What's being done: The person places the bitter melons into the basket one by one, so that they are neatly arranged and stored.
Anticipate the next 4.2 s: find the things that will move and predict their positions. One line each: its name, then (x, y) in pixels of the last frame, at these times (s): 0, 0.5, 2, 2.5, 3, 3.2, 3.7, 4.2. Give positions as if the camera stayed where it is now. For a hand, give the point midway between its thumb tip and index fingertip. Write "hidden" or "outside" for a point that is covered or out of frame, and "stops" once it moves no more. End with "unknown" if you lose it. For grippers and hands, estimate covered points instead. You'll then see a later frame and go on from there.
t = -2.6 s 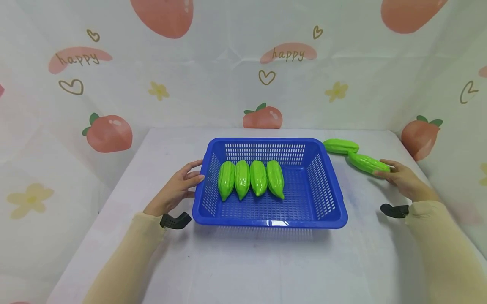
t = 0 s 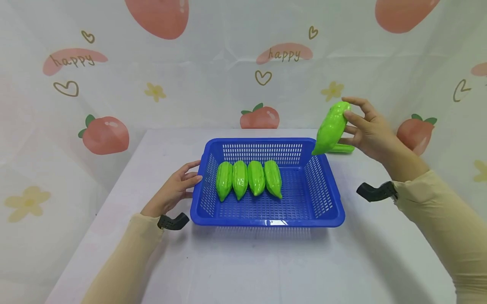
green bitter melon: (332, 127) (307, 138) (289, 172) (290, 177) stops
right hand: (343, 105) (313, 121) (284, 158) (284, 163) stops

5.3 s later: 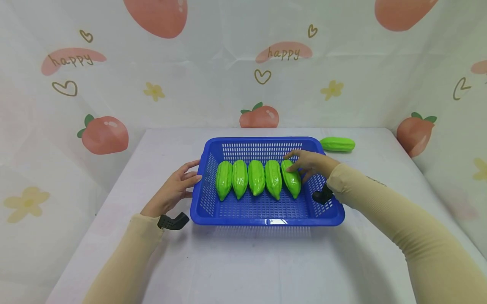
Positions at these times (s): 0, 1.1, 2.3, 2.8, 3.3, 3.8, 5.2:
right hand: (284, 165) (284, 165) (287, 162) (291, 152) (321, 121) (349, 118) (344, 139)

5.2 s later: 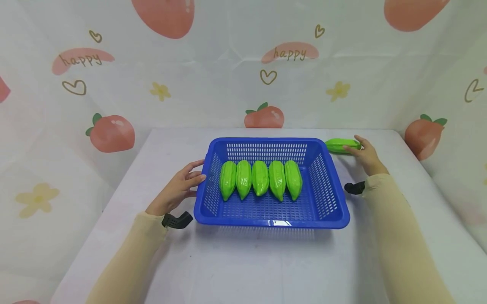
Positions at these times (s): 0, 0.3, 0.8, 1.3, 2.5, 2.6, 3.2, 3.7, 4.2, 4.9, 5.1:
green bitter melon: (342, 146) (341, 146) (340, 147) (349, 143) (346, 132) (339, 136) (321, 151) (315, 158) (313, 164) (311, 171) (311, 171)
right hand: (351, 140) (349, 145) (348, 150) (353, 140) (360, 121) (352, 125) (330, 136) (321, 142) (317, 148) (313, 155) (312, 157)

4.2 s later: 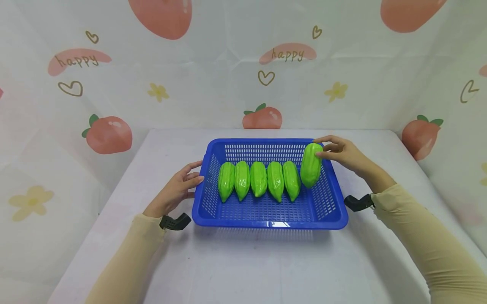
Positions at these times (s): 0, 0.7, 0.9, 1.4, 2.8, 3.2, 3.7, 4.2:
green bitter melon: (311, 165) (309, 171) (309, 172) (308, 173) (308, 179) stops
left hand: (201, 170) (200, 170) (201, 170) (200, 170) (200, 170) (201, 170) (200, 170) (188, 163)
right hand: (315, 149) (311, 156) (310, 157) (309, 160) (310, 163) (310, 163) (315, 162) (327, 159)

